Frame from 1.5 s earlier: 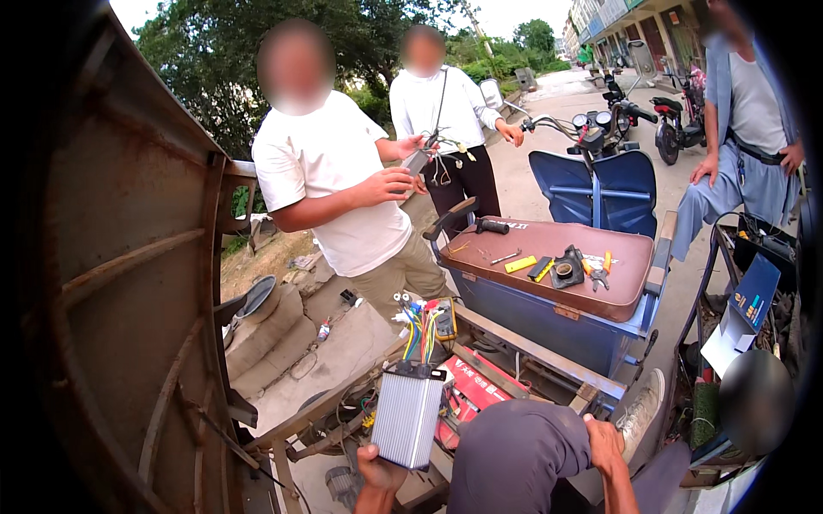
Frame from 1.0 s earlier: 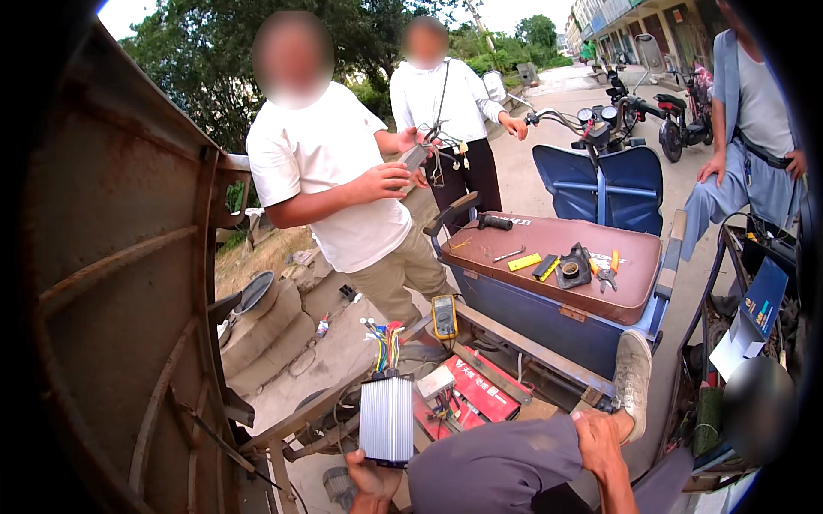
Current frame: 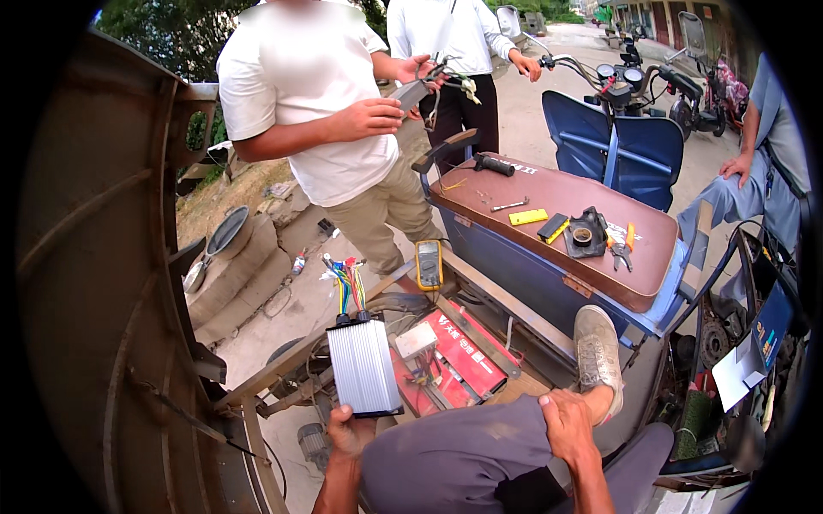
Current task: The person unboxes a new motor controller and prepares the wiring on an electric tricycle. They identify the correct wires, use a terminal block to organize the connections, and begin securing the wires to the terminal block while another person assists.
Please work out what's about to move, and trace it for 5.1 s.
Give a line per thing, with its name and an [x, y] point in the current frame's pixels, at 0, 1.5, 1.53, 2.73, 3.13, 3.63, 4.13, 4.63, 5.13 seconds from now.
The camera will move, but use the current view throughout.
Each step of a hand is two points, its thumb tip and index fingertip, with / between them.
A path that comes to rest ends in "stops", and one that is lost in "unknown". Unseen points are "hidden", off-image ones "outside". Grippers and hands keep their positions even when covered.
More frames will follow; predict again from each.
silver ribbed motor controller with black ends and colored wires: [363, 368] [312, 304] [313, 304] [471, 327] [469, 316] [433, 263] [419, 284] [409, 273] [405, 280]
left hand: [345, 407]/[361, 378] [316, 374]/[329, 333] [315, 373]/[331, 332] [449, 376]/[446, 335] [442, 362]/[447, 331] [407, 258]/[445, 264] [387, 282]/[427, 280] [382, 273]/[422, 272] [376, 285]/[415, 287]
right hand: [545, 401]/[546, 409] [524, 392]/[521, 396] [525, 392]/[520, 395] [503, 252]/[506, 268] [526, 284]/[524, 274] [503, 392]/[502, 391] [508, 386]/[504, 385] [488, 449]/[496, 426] [462, 468]/[470, 454]

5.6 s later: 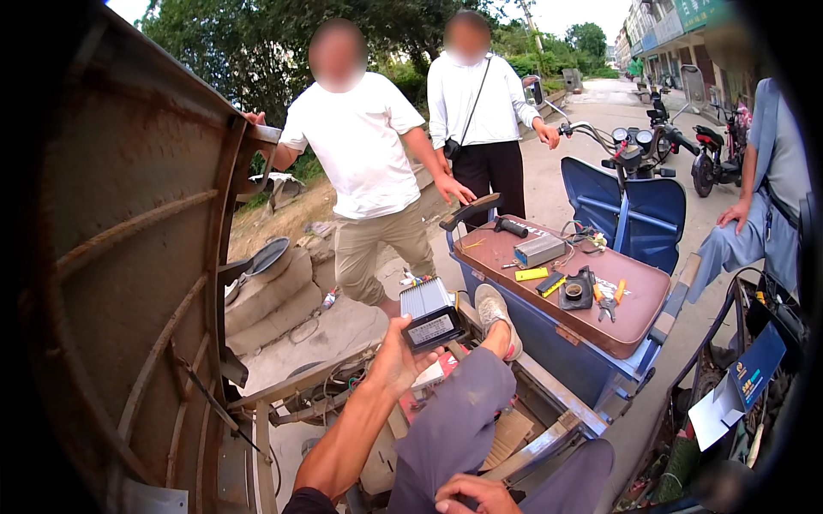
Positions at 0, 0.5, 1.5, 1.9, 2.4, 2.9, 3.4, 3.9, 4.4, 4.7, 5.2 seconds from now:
silver ribbed motor controller with black ends and colored wires: [430, 315] [447, 302] [522, 422] [498, 437] [495, 441] [494, 436] [496, 441] [495, 440] [495, 436] [499, 427] [517, 424]
left hand: [405, 315]/[434, 323] [428, 305]/[449, 311] [500, 388]/[507, 376] [509, 401]/[514, 395] [508, 399]/[514, 397] [505, 397]/[509, 402] [505, 391]/[502, 404] [503, 393]/[504, 391] [507, 394]/[510, 399] [494, 394]/[501, 402] [501, 400]/[499, 407]
right hand: [445, 508]/[446, 503] [466, 494]/[472, 476] [532, 404]/[553, 384] [500, 431]/[519, 408] [516, 406]/[513, 403] [520, 392]/[508, 398] [530, 394]/[518, 402] [532, 397]/[518, 409] [542, 401]/[532, 405] [532, 400]/[520, 402] [547, 405]/[534, 409]

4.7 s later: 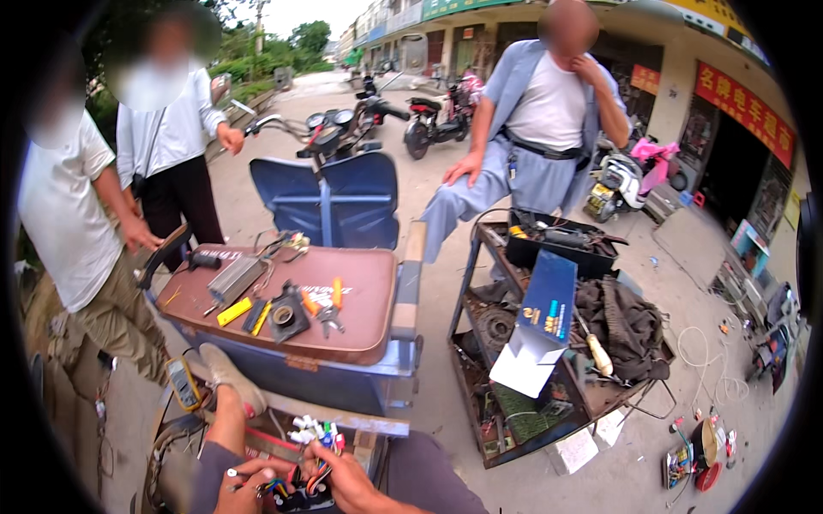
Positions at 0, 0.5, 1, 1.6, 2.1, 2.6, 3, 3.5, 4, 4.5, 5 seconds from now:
silver ribbed motor controller with black ends and colored wires: [309, 496] [321, 483] [321, 506] outside outside outside [368, 510] [362, 505] outside [329, 491] [322, 496]
left hand: [272, 475]/[287, 475] [285, 476]/[289, 482] [246, 449]/[262, 458] [248, 456]/[272, 467] [236, 453]/[251, 450] [303, 484]/[295, 461] [326, 477]/[318, 452] [321, 482]/[311, 468] [311, 486]/[309, 481] [314, 482]/[292, 475] [310, 483]/[296, 481]
right hand: [316, 449]/[307, 457] [335, 444]/[326, 455] [306, 457]/[290, 434] [309, 468]/[296, 472] [295, 453]/[272, 469] [329, 460]/[317, 471] [352, 453]/[339, 459] [356, 459]/[349, 459] [335, 470]/[325, 470] [317, 506]/[322, 452] [311, 512]/[316, 456]

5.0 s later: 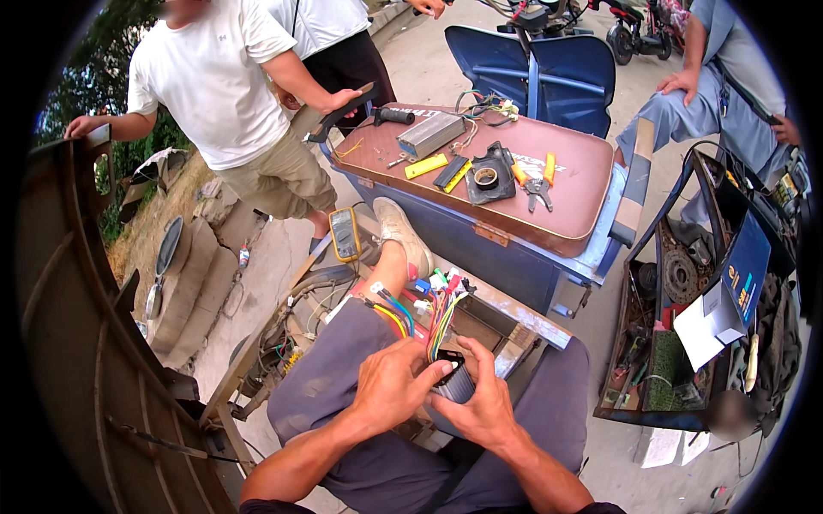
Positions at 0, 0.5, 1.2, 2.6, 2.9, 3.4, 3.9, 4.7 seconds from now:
silver ribbed motor controller with black ends and colored wires: [451, 383] [450, 395] [463, 411] [475, 416] [483, 412] [482, 409] [481, 407] [587, 359]
left hand: [447, 367]/[432, 359] [439, 362]/[428, 350] [440, 371]/[444, 357] [446, 373]/[445, 350] [450, 379]/[445, 362] [461, 373]/[463, 367] [456, 368]/[467, 373] [555, 421]/[558, 401]
right hand: [431, 397]/[466, 338] [439, 412]/[460, 357] [452, 409]/[467, 367] [465, 359]/[480, 328] [495, 346]/[501, 325] [490, 346]/[492, 325] [498, 341]/[494, 324] [611, 352]/[618, 308]

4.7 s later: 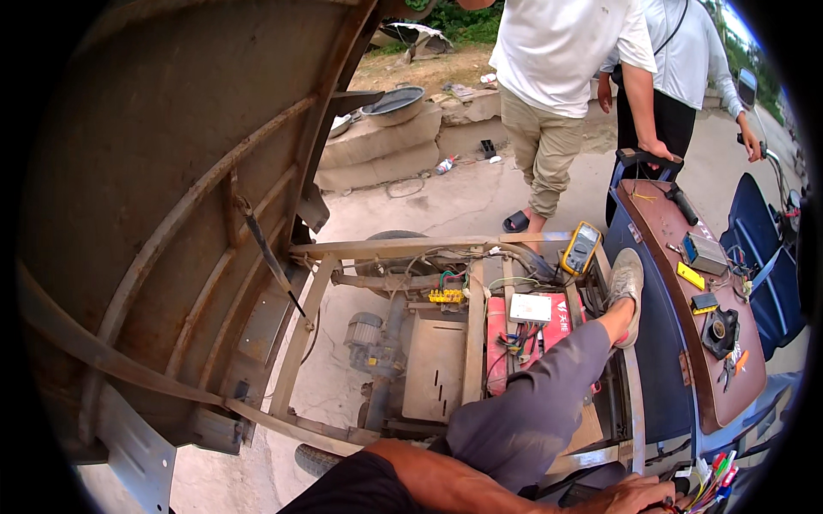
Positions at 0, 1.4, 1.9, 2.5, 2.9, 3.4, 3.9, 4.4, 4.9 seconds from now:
silver ribbed motor controller with black ends and colored wires: [671, 501] outside outside [451, 459] [423, 396] [422, 372] [441, 373] stops
left hand: outside/[665, 512] outside outside [459, 379]/[465, 385] [438, 328]/[440, 334] [441, 309]/[443, 316] [444, 309]/[446, 315] [438, 315]/[437, 319] [434, 324]/[431, 320]
right hand: [669, 509]/[688, 487] outside/[677, 513] outside/[634, 481] [485, 416]/[485, 398] [450, 357]/[454, 355] [451, 329]/[454, 334] [457, 325]/[462, 329] [464, 332]/[460, 322] [452, 359]/[449, 352]

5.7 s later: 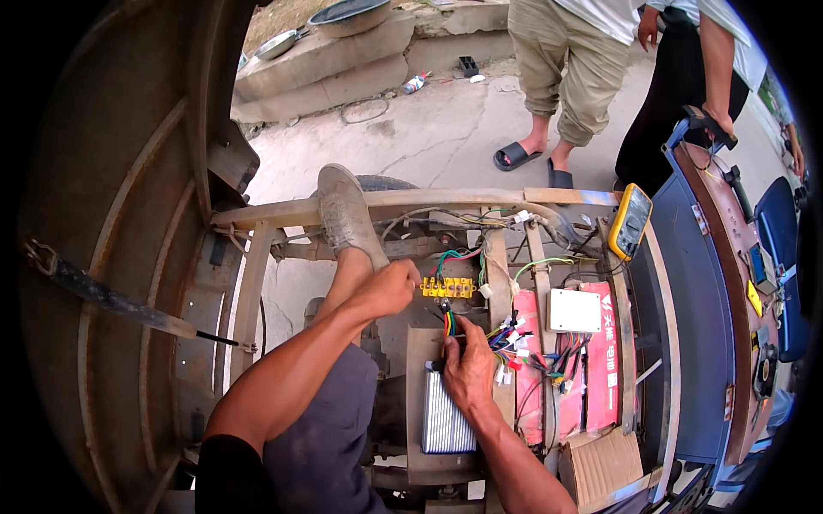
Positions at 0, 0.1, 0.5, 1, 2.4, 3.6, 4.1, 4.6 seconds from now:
left hand: [411, 291]/[418, 286] [410, 276]/[414, 266] [408, 271]/[411, 267] [431, 307]/[434, 302] [429, 278]/[435, 274] [444, 284]/[435, 290] [449, 270]/[450, 275] [452, 279]/[453, 281]
right hand: [454, 340]/[462, 318] [455, 339]/[464, 318] [459, 331]/[463, 320] [458, 330]/[461, 325] [459, 335]/[465, 328] [456, 334]/[461, 326] [452, 332]/[461, 324] [446, 333]/[463, 299]

